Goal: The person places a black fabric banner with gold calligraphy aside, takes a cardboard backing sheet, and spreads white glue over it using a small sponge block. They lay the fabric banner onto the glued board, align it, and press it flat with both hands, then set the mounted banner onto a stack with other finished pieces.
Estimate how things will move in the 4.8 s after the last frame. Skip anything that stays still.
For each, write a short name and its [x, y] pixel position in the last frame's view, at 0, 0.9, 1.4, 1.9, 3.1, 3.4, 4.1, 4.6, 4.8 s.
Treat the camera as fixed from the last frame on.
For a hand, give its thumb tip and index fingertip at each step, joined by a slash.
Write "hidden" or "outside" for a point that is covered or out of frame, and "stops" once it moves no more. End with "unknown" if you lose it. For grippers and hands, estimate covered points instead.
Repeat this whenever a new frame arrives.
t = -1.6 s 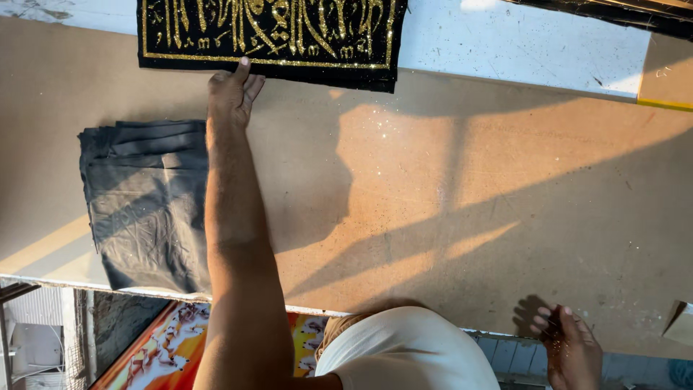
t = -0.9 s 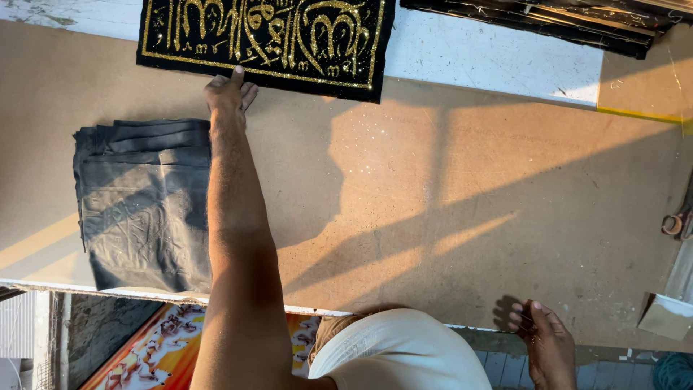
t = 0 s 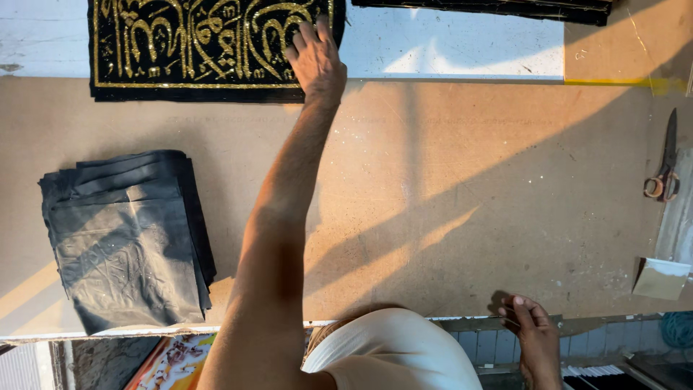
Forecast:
large black banner with gold calligraphy: [214, 38] [201, 43] hidden hidden [289, 136] hidden hidden hidden hidden
bunch of small black fabric banners with gold calligraphy: [128, 247] [128, 247] [128, 247] [128, 247] [214, 252] [269, 253] [284, 264] [283, 255] [258, 270]
left hand: [323, 52]/[314, 8] [328, 30]/outside unknown
right hand: [519, 298]/[510, 300] [513, 310]/[510, 311] [518, 334]/[516, 336] [529, 312]/[528, 311] [332, 274]/[329, 255] [323, 279]/[322, 252] [311, 288]/[309, 289] [348, 240]/[347, 244] [353, 235]/[354, 240]

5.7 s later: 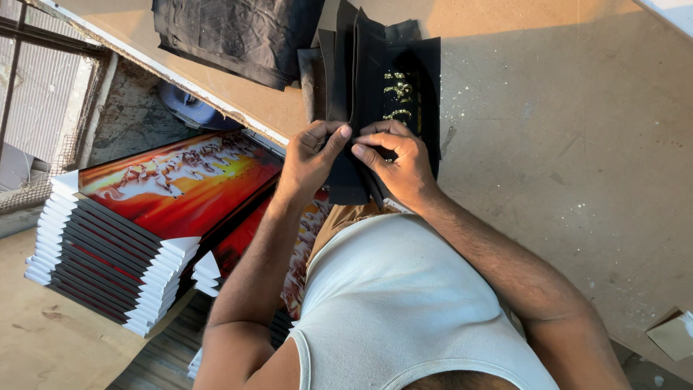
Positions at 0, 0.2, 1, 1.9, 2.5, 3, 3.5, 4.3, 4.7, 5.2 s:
bunch of small black fabric banners with gold calligraphy: [366, 106] [371, 106] [378, 113] [334, 112] [342, 127] [249, 89] hidden hidden hidden hidden
small tan glue spreader card with white edge: [674, 336] [674, 336] [674, 336] [674, 336] [674, 336] [674, 336] [674, 336] [674, 336] [674, 337] outside
left hand: [348, 132]/[349, 132] [356, 131]/[363, 129] [385, 133]/[380, 132] [246, 120]/[241, 98] [297, 118]/[287, 122] outside unknown
right hand: [355, 152]/[357, 143] [363, 151]/[374, 129] [406, 138]/[402, 132] [430, 133]/[438, 132] [363, 163]/[363, 144] [434, 149]/[468, 124] [482, 187]/[507, 171] [645, 344]/[670, 381] [653, 335]/[682, 366] outside

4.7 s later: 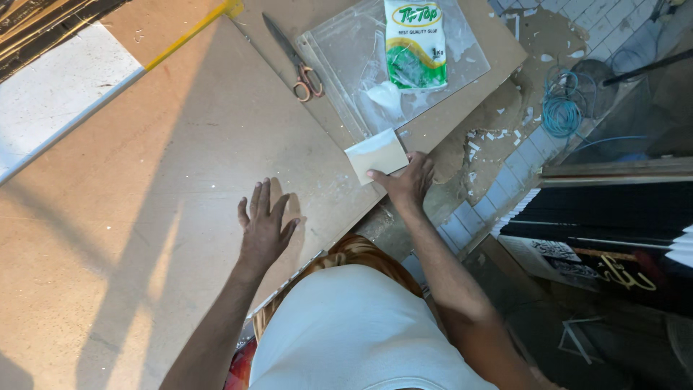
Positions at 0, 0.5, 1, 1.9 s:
small tan glue spreader card with white edge: [377, 157] [477, 122] [394, 107] [455, 99]
left hand: [297, 221]/[286, 195] [340, 216]/[327, 190] [351, 194]/[328, 172] outside
right hand: [372, 173]/[410, 154] [482, 129]/[486, 116] [414, 112]/[399, 100] [473, 95]/[457, 92]

